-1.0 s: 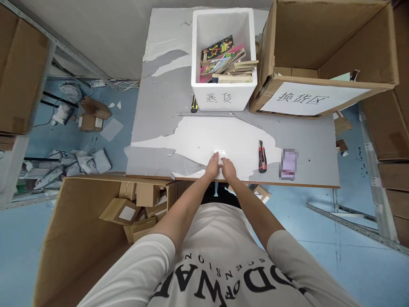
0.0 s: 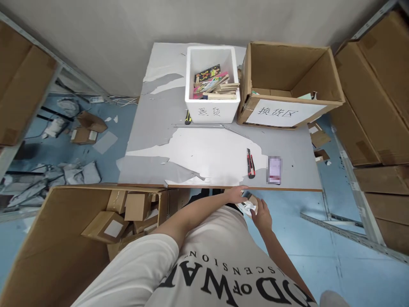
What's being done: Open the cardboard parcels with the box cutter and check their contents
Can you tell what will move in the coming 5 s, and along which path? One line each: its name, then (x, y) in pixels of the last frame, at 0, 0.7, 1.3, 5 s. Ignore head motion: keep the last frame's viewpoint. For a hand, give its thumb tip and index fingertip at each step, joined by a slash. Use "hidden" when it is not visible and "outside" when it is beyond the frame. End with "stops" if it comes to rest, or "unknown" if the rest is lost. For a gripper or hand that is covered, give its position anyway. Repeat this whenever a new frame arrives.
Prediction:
left hand: (248, 201)/(250, 188) (183, 185)/(165, 170) (127, 249)/(105, 247) (163, 197)/(167, 175)
right hand: (252, 208)/(256, 198) (222, 163)/(226, 149) (148, 202)/(147, 183) unknown

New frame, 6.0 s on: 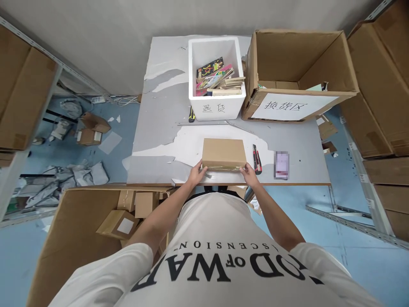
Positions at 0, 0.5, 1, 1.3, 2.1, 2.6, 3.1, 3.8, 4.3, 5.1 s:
left hand: (207, 166)/(207, 160) (208, 159)/(207, 160) (208, 167)/(207, 164) (205, 160)/(205, 165) (206, 171)/(207, 167) (207, 157)/(206, 163) (208, 169)/(206, 160) (204, 156)/(204, 159) (205, 171)/(205, 164) unknown
right hand: (239, 168)/(239, 160) (243, 157)/(241, 159) (238, 170)/(240, 159) (242, 158)/(242, 160) (239, 172)/(240, 163) (242, 156)/(244, 160) (240, 168)/(241, 157) (241, 157)/(239, 158) (240, 171)/(240, 162) (242, 157)/(241, 160)

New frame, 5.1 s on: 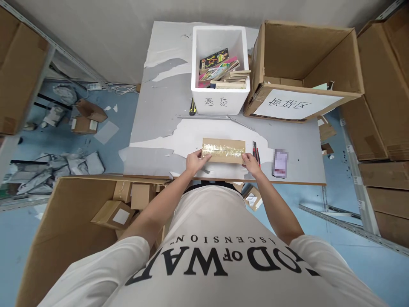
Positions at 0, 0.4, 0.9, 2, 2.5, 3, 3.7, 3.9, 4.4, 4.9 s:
red and black box cutter: (256, 153) (256, 155) (240, 135) (250, 149) (262, 157) (261, 155) (260, 152) (259, 151) (261, 161) (270, 158)
right hand: (242, 154)/(241, 157) (256, 156)/(258, 156) (244, 146)/(243, 136) (261, 152)/(243, 149) (279, 164)/(256, 157) unknown

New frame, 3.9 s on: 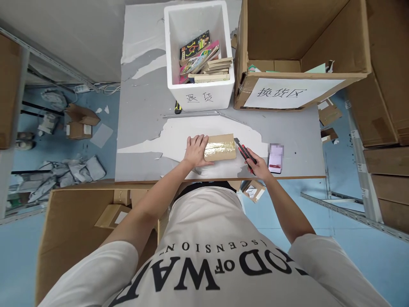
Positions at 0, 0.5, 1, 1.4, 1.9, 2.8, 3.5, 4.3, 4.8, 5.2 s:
taped cardboard parcel with white label: (216, 148) (216, 147) (216, 147) (212, 149) (211, 149) (210, 149) (205, 146) (209, 144) stops
red and black box cutter: (245, 153) (249, 164) (258, 159) (241, 156) (225, 121) (230, 167) (231, 131) (237, 152) (241, 159) (250, 165)
left hand: (213, 163)/(208, 137) (213, 162)/(208, 136) (211, 155)/(206, 133) (191, 139)/(193, 138) (201, 172)/(200, 167) (199, 131)/(200, 128) (188, 160)/(187, 160) (207, 160)/(200, 134) stops
right hand: (247, 158)/(247, 148) (252, 169)/(248, 159) (256, 166)/(256, 159) (239, 157)/(240, 156) (224, 125)/(226, 124) (224, 173)/(224, 168) (230, 130)/(231, 130) (237, 155)/(240, 144) (243, 165)/(241, 153) (251, 169)/(251, 156)

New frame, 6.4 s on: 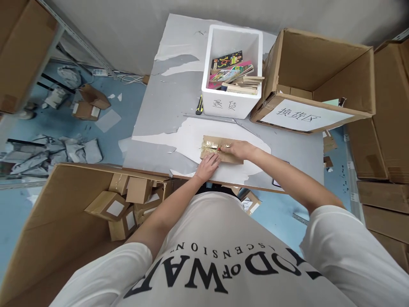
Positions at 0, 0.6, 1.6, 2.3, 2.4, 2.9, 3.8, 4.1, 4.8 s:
taped cardboard parcel with white label: (222, 150) (226, 149) (227, 148) (227, 144) (227, 144) (226, 149) (225, 146) stops
red and black box cutter: (224, 148) (260, 156) hidden (255, 168) stops
translucent white wrapping sheet: hidden hidden hidden hidden hidden (229, 146) (229, 146) (229, 146) (221, 142)
left hand: (216, 167)/(221, 161) (214, 164)/(221, 158) (219, 168)/(222, 156) (214, 163)/(217, 147) (209, 161)/(213, 141) (204, 157)/(211, 139) (214, 162)/(209, 146) (214, 164)/(207, 144) (216, 163)/(210, 150)
right hand: (230, 152)/(219, 149) (277, 163)/(258, 155) (241, 154)/(242, 141) (234, 139)/(230, 132) (228, 151)/(224, 142) (227, 172)/(223, 168) (240, 161)/(243, 159) (240, 151)/(236, 149) (228, 151)/(226, 148)

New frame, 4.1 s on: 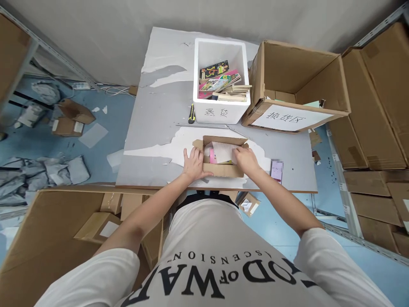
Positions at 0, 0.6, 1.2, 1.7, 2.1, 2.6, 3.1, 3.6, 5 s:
taped cardboard parcel with white label: (222, 156) (220, 152) (232, 155) (239, 176) stops
yellow and pink booklet: (218, 156) (215, 155) (223, 151) (235, 144) (232, 158) (231, 163) (234, 160) (231, 158) (228, 161)
translucent white wrapping sheet: (224, 152) (217, 149) (222, 155) (242, 129) (230, 154) (195, 155) (158, 153) (145, 190) (145, 190)
left hand: (213, 172)/(204, 152) (215, 170)/(207, 158) (221, 153)/(217, 140) (227, 142)/(225, 142) (226, 161)/(225, 156) (183, 152)/(183, 152) (163, 160)/(164, 161) (219, 173)/(218, 169) (223, 179)/(219, 177)
right hand: (237, 157)/(233, 155) (224, 156)/(222, 154) (223, 149)/(222, 150) (250, 126)/(246, 108) (239, 160)/(237, 157) (240, 165)/(235, 162) (242, 163)/(237, 159) (238, 163)/(234, 158) (232, 142)/(228, 138)

